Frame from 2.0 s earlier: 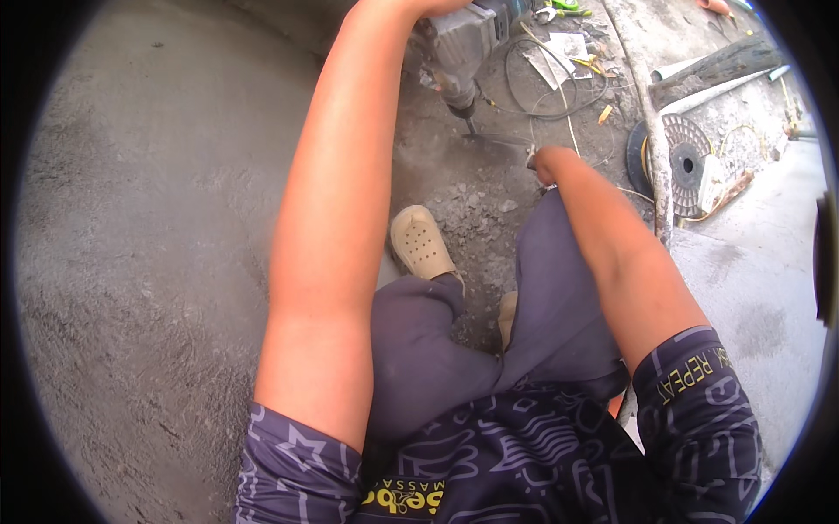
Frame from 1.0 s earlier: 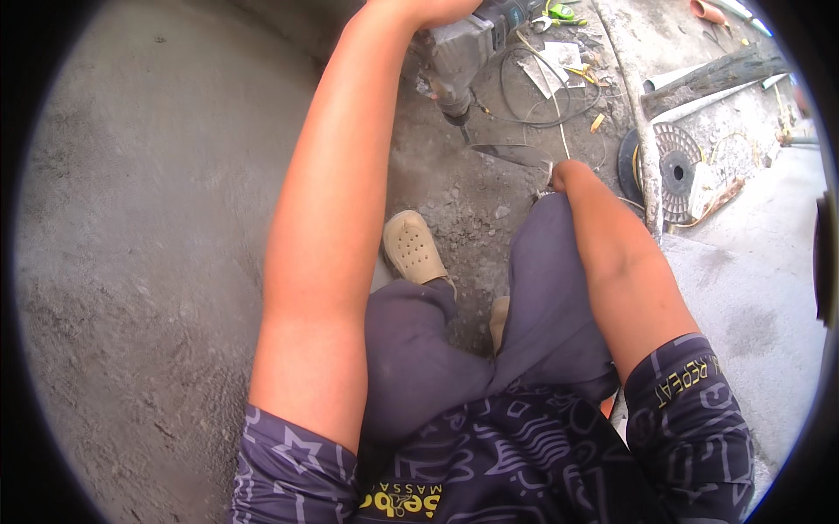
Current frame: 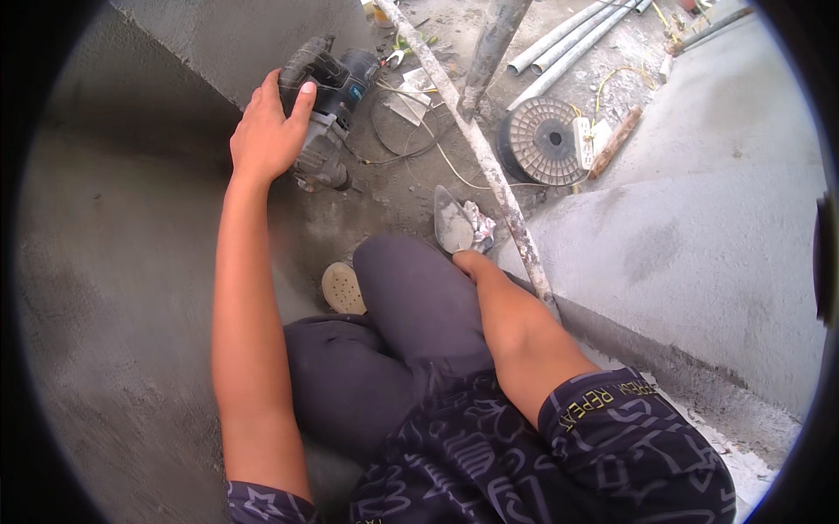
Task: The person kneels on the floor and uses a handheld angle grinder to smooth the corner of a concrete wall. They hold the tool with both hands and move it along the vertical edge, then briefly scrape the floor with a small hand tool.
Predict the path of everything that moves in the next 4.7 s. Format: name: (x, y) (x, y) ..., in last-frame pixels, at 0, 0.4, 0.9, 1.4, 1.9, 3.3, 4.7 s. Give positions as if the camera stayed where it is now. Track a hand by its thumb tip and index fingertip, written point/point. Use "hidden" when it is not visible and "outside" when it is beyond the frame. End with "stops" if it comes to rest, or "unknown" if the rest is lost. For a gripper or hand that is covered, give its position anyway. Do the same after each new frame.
gray rotary hammer drill: (325, 121) (332, 113) (348, 113) (334, 113) (334, 114) (313, 182) (320, 195)
metal hand trowel: (452, 224) (503, 217) (512, 216) (519, 204) (518, 210) hidden (505, 228)
left hand: (310, 85)/(271, 71) (320, 82)/(278, 67) (326, 81)/(303, 65) (310, 86)/(278, 70) (312, 85)/(281, 70) (112, 473)/(224, 417) (248, 118)/(287, 128)
right hand: (452, 259)/(450, 262) (472, 247)/(470, 241) (490, 213)/(487, 216) (490, 213)/(491, 215) (479, 226)/(482, 225) (316, 174)/(322, 157) (294, 194)/(297, 185)

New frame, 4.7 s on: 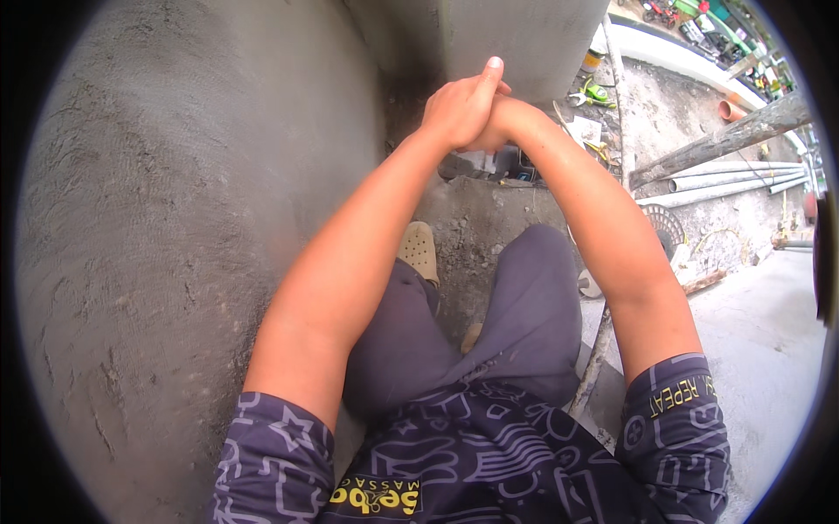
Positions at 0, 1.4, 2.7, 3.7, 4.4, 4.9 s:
gray rotary hammer drill: (488, 160) (437, 175) (456, 174) (408, 157) (408, 159) (416, 161)
left hand: (495, 64)/(499, 93) (420, 80)/(429, 107) (456, 71)/(449, 95) (369, 43)/(394, 80) (385, 63)/(404, 97) (410, 62)/(423, 96)
right hand: (463, 143)/(466, 139) (408, 157)/(400, 158) (426, 152)/(430, 153) (373, 143)/(370, 139) (370, 155)/(373, 151) (381, 153)/(390, 149)

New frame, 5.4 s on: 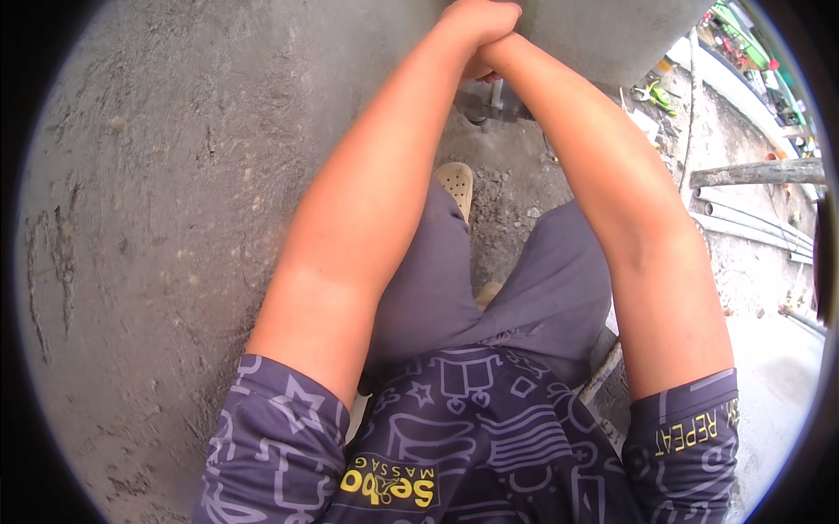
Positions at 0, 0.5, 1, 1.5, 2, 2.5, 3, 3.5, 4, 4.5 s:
gray rotary hammer drill: (490, 97) (551, 109) (539, 95) (533, 95) (548, 105) (499, 72) (496, 78) (486, 89) (507, 106) (520, 125)
left hand: (542, 9)/(534, 44) outside/(573, 35) outside/(547, 25) (559, 5)/(556, 29) (581, 3)/(568, 31) outside outside/(501, 1) outside/(485, 13) (515, 19)/(520, 44) (545, 48)/(537, 64)
right hand: (460, 79)/(473, 81) (527, 73)/(549, 81) (507, 68)/(525, 72) (528, 68)/(538, 70) (531, 80)/(543, 80) (486, 50)/(494, 50) (477, 52)/(478, 50) (468, 65)/(469, 64) (485, 83)/(487, 83) (492, 94)/(495, 88)

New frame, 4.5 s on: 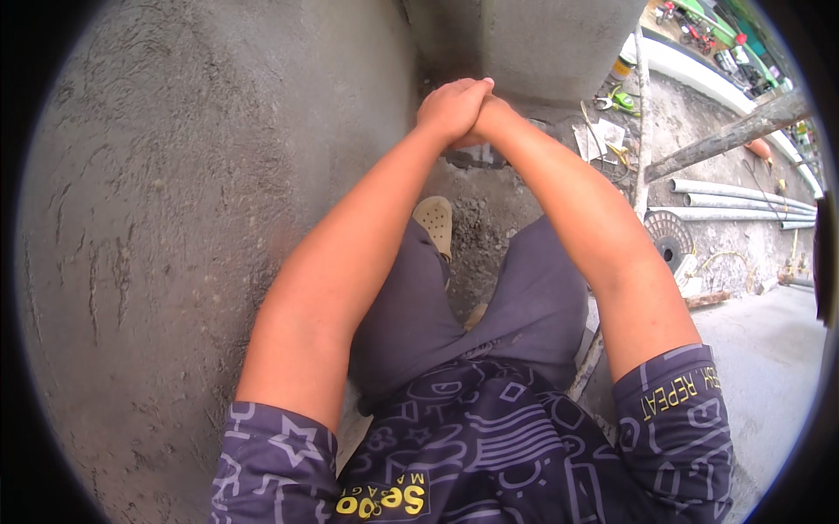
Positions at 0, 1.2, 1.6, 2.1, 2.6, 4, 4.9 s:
gray rotary hammer drill: (477, 155) (498, 112) (504, 125) (516, 140) (496, 140) (511, 121) (497, 124)
left hand: (487, 80)/(486, 94) (503, 23)/(503, 45) (529, 46)/(524, 61) (464, 64)/(478, 73) (517, 162)/(524, 164) (513, 143)/(515, 166) (498, 141)/(510, 164)
right hand: (449, 130)/(452, 123) (472, 78)/(476, 81) (488, 90)/(491, 89) (492, 102)/(502, 100) (469, 111)/(493, 118) (503, 80)/(510, 88) (484, 83)/(486, 92)

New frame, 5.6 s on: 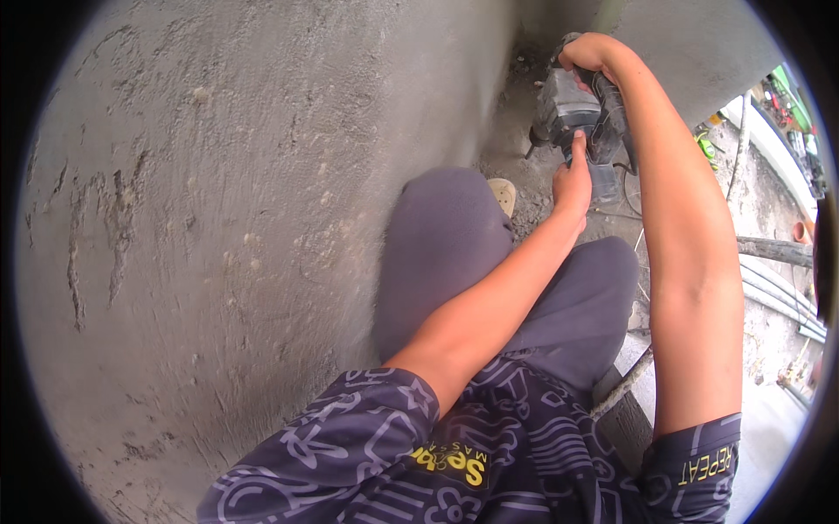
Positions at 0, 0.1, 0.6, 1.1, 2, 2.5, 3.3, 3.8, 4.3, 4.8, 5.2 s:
gray rotary hammer drill: (574, 110) (577, 109) (562, 118) (578, 126) (591, 134) (583, 135) (592, 137) (592, 134) (598, 127) (581, 112) (576, 111)
left hand: (576, 131)/(580, 164) (580, 133)/(584, 165) (567, 141)/(578, 167) (581, 151)/(579, 178) (587, 158)/(586, 183) (581, 158)/(581, 183) (592, 166)/(582, 183) (591, 162)/(576, 176) (595, 151)/(575, 176) (581, 136)/(566, 168) (575, 131)/(569, 165)
right hand: (565, 65)/(568, 72) (572, 64)/(576, 71) (550, 72)/(550, 79) (572, 82)/(580, 94) (598, 94)/(592, 104) (584, 88)/(590, 105) (588, 87)/(598, 106) (601, 88)/(609, 109) (603, 85)/(599, 92) (583, 70)/(578, 69) (570, 65)/(567, 64)

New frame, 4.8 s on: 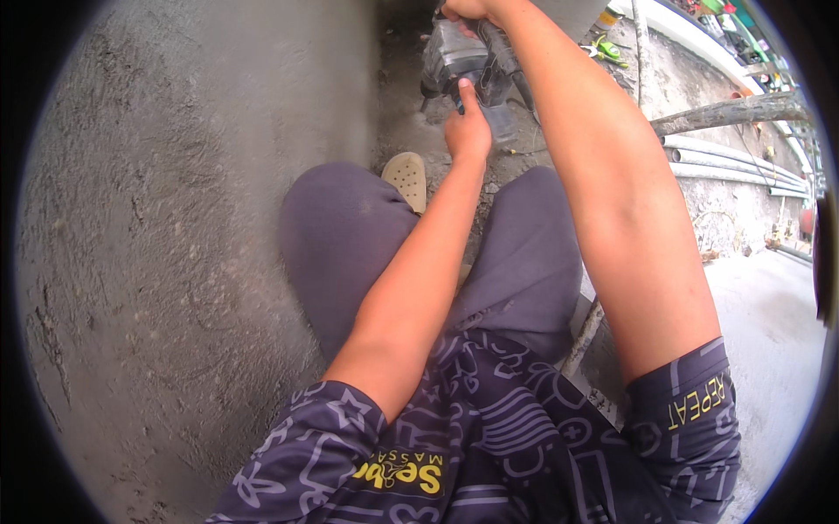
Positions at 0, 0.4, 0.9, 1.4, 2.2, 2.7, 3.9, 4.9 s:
gray rotary hammer drill: (461, 58) (457, 59) (443, 59) (444, 67) (486, 75) (490, 74) (501, 89) (476, 77)
left hand: (465, 80)/(467, 116) (458, 77)/(469, 113) (447, 80)/(467, 111) (445, 88)/(469, 117) (495, 103)/(484, 130) (500, 103)/(486, 129) (500, 110)/(487, 138) (487, 109)/(484, 127)
right hand: (451, 18)/(447, 19) (437, 18)/(435, 19) (416, 20)/(420, 17) (411, 29)/(419, 29) (486, 26)/(492, 39) (497, 24)/(503, 37) (521, 48)/(523, 57) (473, 32)/(489, 52)

